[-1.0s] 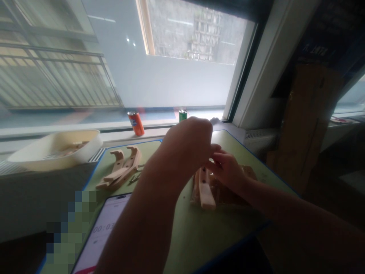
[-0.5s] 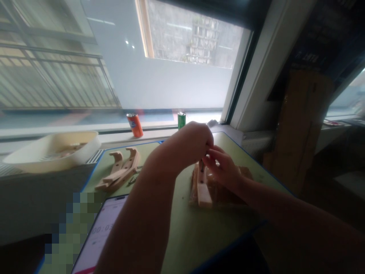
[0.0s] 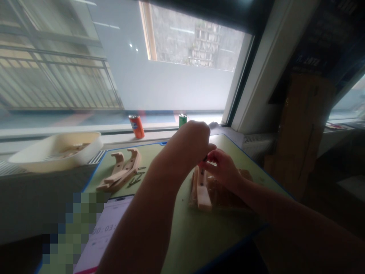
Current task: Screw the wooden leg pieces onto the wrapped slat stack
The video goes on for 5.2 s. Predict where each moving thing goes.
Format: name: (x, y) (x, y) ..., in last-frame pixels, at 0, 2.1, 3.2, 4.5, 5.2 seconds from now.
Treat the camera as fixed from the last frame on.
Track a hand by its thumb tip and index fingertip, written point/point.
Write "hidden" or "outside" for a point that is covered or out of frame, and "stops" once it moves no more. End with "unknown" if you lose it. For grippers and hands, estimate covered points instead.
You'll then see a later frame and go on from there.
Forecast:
black-handled screwdriver: (205, 159) hidden (229, 142) stops
curved wooden leg piece: (128, 168) (128, 168) (130, 161) (145, 154) (144, 161)
left hand: (216, 147)/(204, 147) (191, 159)/(188, 160) (141, 166)/(138, 159) (146, 164)/(145, 159) (143, 168)/(139, 165)

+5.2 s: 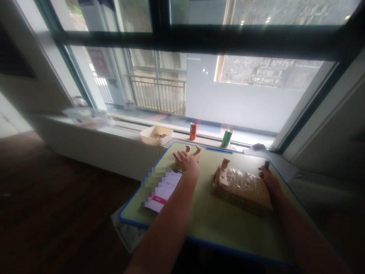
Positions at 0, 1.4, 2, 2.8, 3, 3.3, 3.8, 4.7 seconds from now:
black-handled screwdriver: (266, 165) (267, 166) (265, 165) (248, 174) (248, 174) (240, 161) (230, 163) (238, 158)
curved wooden leg piece: (194, 154) (191, 156) (216, 142) (238, 171) (240, 178) (236, 175) stops
left hand: (192, 158)/(190, 155) (187, 156)/(182, 156) (210, 150)/(206, 144) (235, 186)/(233, 179) (232, 177)/(231, 177) (223, 162)/(220, 156) (221, 165)/(224, 163) (212, 162)/(215, 159)
right hand: (262, 167)/(259, 170) (261, 167)/(259, 170) (262, 166)/(259, 171) (246, 175)/(248, 175) (247, 176)/(248, 175) (237, 164)/(237, 155) (231, 165)/(229, 160) (237, 162)/(233, 153)

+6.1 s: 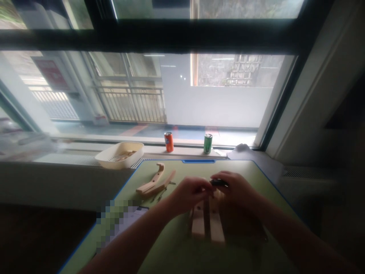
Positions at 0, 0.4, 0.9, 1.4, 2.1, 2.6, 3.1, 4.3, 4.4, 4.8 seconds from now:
black-handled screwdriver: (218, 183) (219, 185) (219, 185) (218, 184) (218, 183) (218, 184) (229, 164) (218, 188) (217, 188) (217, 180)
right hand: (217, 187)/(211, 179) (217, 187)/(212, 179) (218, 188)/(212, 180) (218, 186)/(212, 179) (218, 186)/(212, 180) (217, 186)/(212, 180) (228, 172)/(225, 166) (217, 192)/(221, 196) (217, 192)/(221, 196) (211, 187)/(219, 189)

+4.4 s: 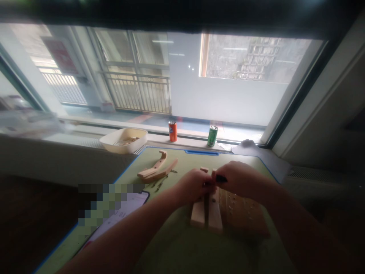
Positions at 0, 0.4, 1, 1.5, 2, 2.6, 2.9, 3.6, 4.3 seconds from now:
black-handled screwdriver: (220, 179) (222, 170) (229, 156) (228, 158) (227, 155) (225, 159) (225, 159) (223, 159) (222, 166)
left hand: (216, 190)/(215, 188) (216, 189)/(214, 189) (216, 189)/(214, 189) (215, 189)/(213, 190) (216, 188)/(212, 191) (214, 188)/(213, 191) (214, 188)/(213, 191) (213, 187)/(213, 190) (212, 179)/(216, 178)
right hand: (220, 183)/(223, 188) (214, 177)/(222, 180) (215, 156)/(226, 170) (213, 157)/(224, 169) (214, 155)/(224, 167) (210, 159)/(220, 170) (210, 159)/(221, 171) (209, 160)/(219, 170) (222, 159)/(217, 155)

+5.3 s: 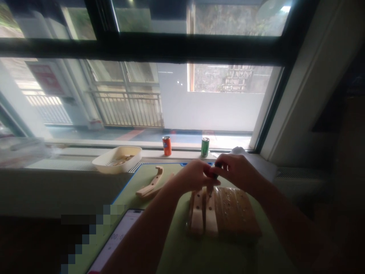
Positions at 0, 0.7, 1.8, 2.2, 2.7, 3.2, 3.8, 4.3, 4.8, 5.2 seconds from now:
left hand: (219, 184)/(216, 182) (219, 184)/(216, 183) (219, 183)/(218, 183) (216, 182)/(216, 183) (207, 217)/(208, 204) (213, 223)/(212, 199) (210, 221)/(213, 200) (206, 211)/(211, 198) (204, 213)/(211, 196) (206, 215)/(212, 197)
right hand: (214, 171)/(216, 169) (216, 172)/(218, 170) (217, 171)/(222, 170) (220, 170)/(215, 164) (216, 167)/(217, 165) (221, 166)/(212, 159) (221, 166)/(214, 158) (218, 168)/(223, 170) (222, 169)/(221, 169) (221, 168)/(213, 160)

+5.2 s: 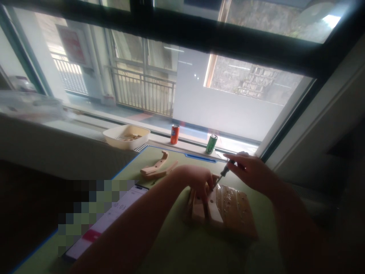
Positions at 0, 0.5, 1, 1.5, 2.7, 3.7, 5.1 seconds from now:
left hand: (206, 205)/(214, 191) (210, 205)/(214, 192) (213, 204)/(212, 193) (209, 206)/(213, 191) (210, 174)/(210, 169) (209, 179)/(212, 180) (213, 206)/(213, 181)
right hand: (232, 164)/(224, 155) (230, 164)/(224, 156) (229, 166)/(232, 170) (230, 165)/(229, 168) (228, 165)/(221, 157) (230, 167)/(230, 168) (225, 164)/(230, 170)

